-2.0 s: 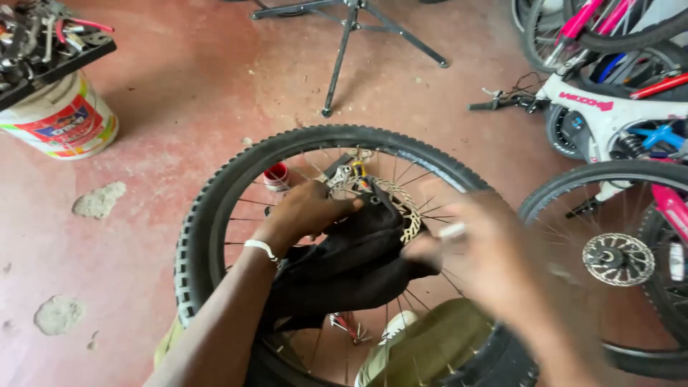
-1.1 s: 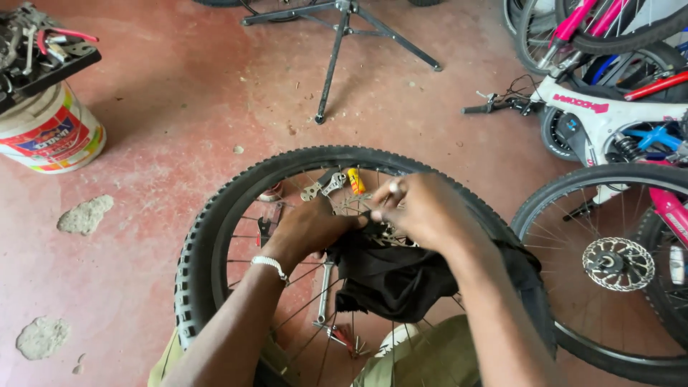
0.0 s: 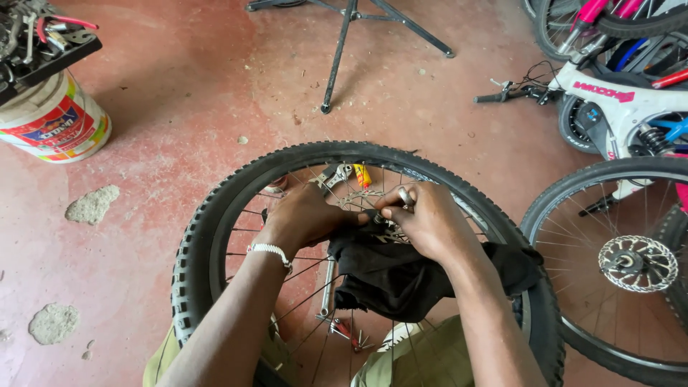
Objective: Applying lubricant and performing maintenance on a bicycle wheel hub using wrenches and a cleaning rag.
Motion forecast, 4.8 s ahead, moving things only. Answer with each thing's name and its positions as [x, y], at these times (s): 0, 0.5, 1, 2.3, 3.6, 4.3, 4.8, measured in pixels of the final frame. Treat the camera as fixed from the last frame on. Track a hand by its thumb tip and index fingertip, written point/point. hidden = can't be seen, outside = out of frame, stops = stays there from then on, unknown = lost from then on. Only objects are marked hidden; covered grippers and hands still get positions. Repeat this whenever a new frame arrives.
knobby bicycle wheel with cassette and disc rotor: [368, 274] [367, 274] [366, 280] [363, 292] stops
silver combination wrench: [405, 197] [404, 200] [414, 185] [408, 197] [443, 197] [463, 215] [421, 223]
left hand: [368, 217]/[324, 204] [347, 215]/[329, 218] [355, 218]/[333, 222] [359, 223]/[333, 225] [364, 222]/[321, 217] [360, 219]/[318, 214] [353, 219]/[322, 225]
right hand: [385, 216]/[377, 210] [374, 212]/[390, 224] [385, 171]/[391, 218] [376, 190]/[394, 237] [388, 212]/[390, 208] [392, 214]/[395, 218] [431, 225]/[452, 235]

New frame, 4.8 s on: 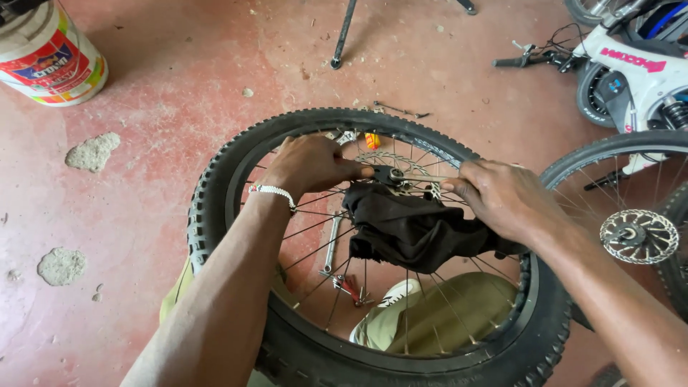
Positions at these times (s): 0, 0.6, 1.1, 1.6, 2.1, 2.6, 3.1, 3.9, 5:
knobby bicycle wheel with cassette and disc rotor: [378, 247] [370, 254] [369, 264] [380, 254] stops
black cleaning rag: [417, 231] [417, 231] [417, 231] [417, 231] [484, 182] [288, 83] [315, 120] [319, 117] [324, 111]
flat cone wrench with red handle: [378, 174] [378, 174] [377, 175] [352, 78] [321, 74] [232, 102] [252, 123] [249, 126] [247, 116]
silver combination wrench: [441, 180] [431, 190] [425, 194] [378, 171] [326, 145] [298, 148] [308, 170] stops
left hand: [370, 170]/[337, 176] [357, 174]/[334, 169] [371, 172]/[332, 182] [372, 92]/[366, 124] [341, 80]/[363, 101] [261, 78]/[275, 117] [284, 113]/[289, 132] [280, 119]/[284, 133] [280, 112]/[283, 125]
right hand: [452, 182]/[471, 193] [438, 192]/[462, 227] [433, 193]/[460, 232] [358, 154]/[348, 155] [518, 144]/[546, 139] [362, 127]/[359, 111] [388, 184]/[395, 177] [398, 180]/[396, 174] [431, 118]/[425, 180]

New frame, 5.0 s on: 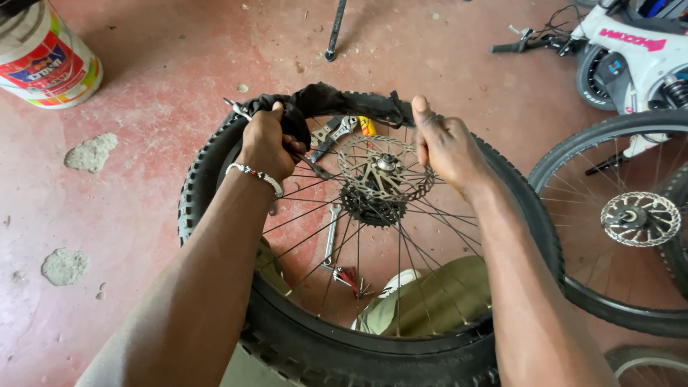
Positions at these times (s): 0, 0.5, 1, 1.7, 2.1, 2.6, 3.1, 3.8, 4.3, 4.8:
black cleaning rag: [317, 103] [315, 104] [316, 108] [317, 106] [383, 96] [547, 118] [491, 160] [442, 150] [451, 132] [438, 129]
flat cone wrench with red handle: [242, 112] [244, 111] [247, 114] [250, 104] [377, 57] [273, 48] [308, 113] [325, 121] stops
silver combination wrench: [303, 159] [305, 159] [306, 161] [305, 162] [347, 113] [293, 106] [308, 162] [312, 175] [311, 179] [310, 182]
left hand: [274, 106]/[278, 119] [277, 106]/[278, 122] [281, 109]/[282, 125] [287, 99]/[288, 115] [403, 117]/[389, 115] [301, 75]/[315, 78] [313, 129]/[316, 146] [336, 152]/[331, 172] [326, 157]/[327, 170] [326, 155]/[325, 163]
right hand: [419, 103]/[417, 165] [410, 107]/[414, 160] [381, 170]/[384, 163] [383, 171]/[388, 160] [424, 88]/[390, 107] [666, 92]/[625, 59] [548, 121]/[562, 117] [432, 161]/[433, 163] [397, 169]/[393, 167] [414, 173]/[422, 156]

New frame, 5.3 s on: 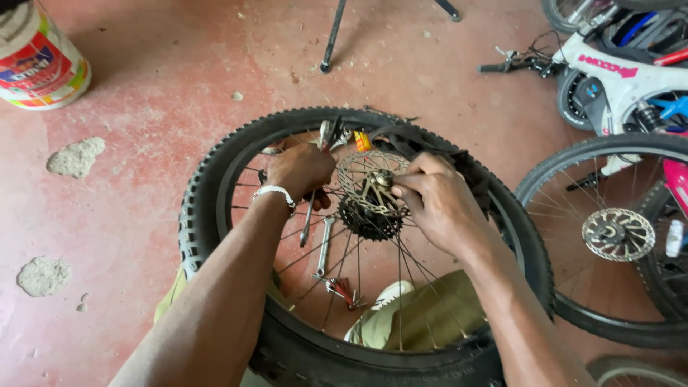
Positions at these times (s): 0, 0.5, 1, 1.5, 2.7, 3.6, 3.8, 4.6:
knobby bicycle wheel with cassette and disc rotor: [367, 243] [366, 239] [369, 241] [371, 235] [217, 157] [136, 180] stops
black cleaning rag: [430, 151] [431, 157] [444, 155] [493, 203] [271, 105] [190, 136] [208, 138] [380, 140]
flat cone wrench with red handle: [331, 140] [333, 135] [335, 138] [337, 140] [145, 108] [139, 179] [139, 174] hidden
silver combination wrench: [313, 196] [313, 195] [313, 196] [314, 197] [138, 151] [158, 202] [162, 213] [352, 165]
left hand: [334, 164]/[327, 189] [335, 162]/[327, 187] [347, 164]/[339, 193] [327, 161]/[326, 189] [151, 123]/[152, 145] [154, 186]/[158, 199] [152, 180]/[151, 184] [368, 127]/[365, 136]
right hand: [400, 190]/[393, 188] [461, 144]/[456, 139] [386, 188]/[390, 171] [503, 200]/[515, 212] [306, 138]/[304, 139] [221, 145]/[243, 157] [229, 125]/[244, 138] [378, 106]/[382, 130]

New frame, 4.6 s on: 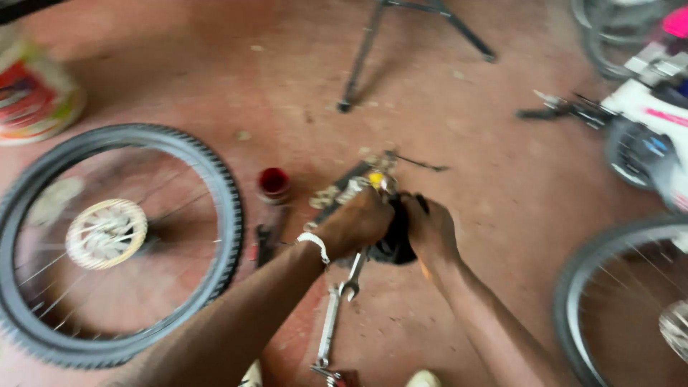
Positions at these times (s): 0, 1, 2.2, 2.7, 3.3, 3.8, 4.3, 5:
knobby bicycle wheel with disc rotor: [656, 312] [650, 330] [434, 249] [350, 203] [322, 218] [314, 223] [329, 235] [341, 258]
black cleaning rag: [398, 234] outside outside outside hidden outside outside outside
flat cone wrench with red handle: hidden outside [541, 250] [380, 202] [345, 350] [315, 301] [307, 269] [305, 294]
silver combination wrench: [359, 261] outside [537, 303] [431, 316] outside outside [352, 376] outside
left hand: [383, 215]/[378, 223] outside [573, 283]/[571, 288] [427, 261]/[469, 269] [352, 324]/[383, 341] [336, 319]/[355, 338] [336, 314]/[344, 334] [344, 322]/[351, 334]
right hand: [398, 194]/[400, 220] outside outside unknown

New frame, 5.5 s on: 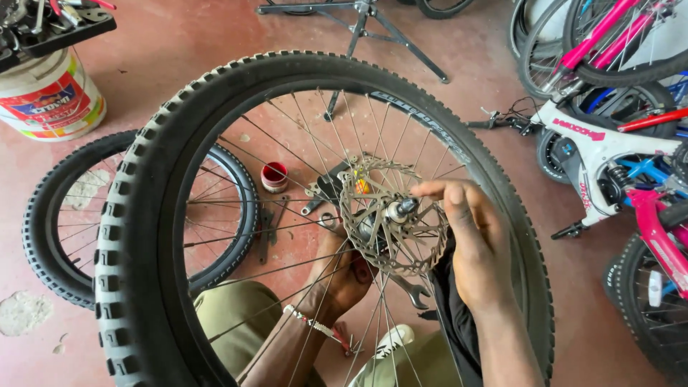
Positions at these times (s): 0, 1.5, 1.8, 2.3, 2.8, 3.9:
knobby bicycle wheel with disc rotor: [326, 236] [339, 242] [339, 241] [346, 250] [340, 253] [340, 245]
black cleaning rag: [457, 312] [460, 323] [462, 328] [459, 324] [451, 327] [452, 312]
flat cone wrench with red handle: [335, 199] [335, 202] [339, 198] [362, 268] [358, 271] [361, 265]
left hand: [363, 218]/[368, 223] [359, 219]/[366, 220] [359, 240]/[366, 226] [361, 225]/[371, 222] stops
right hand: [445, 194]/[414, 183] [413, 210]/[404, 184] [410, 205]/[400, 199] [408, 213]/[400, 194] [386, 224]/[401, 175] [411, 204]/[408, 164]

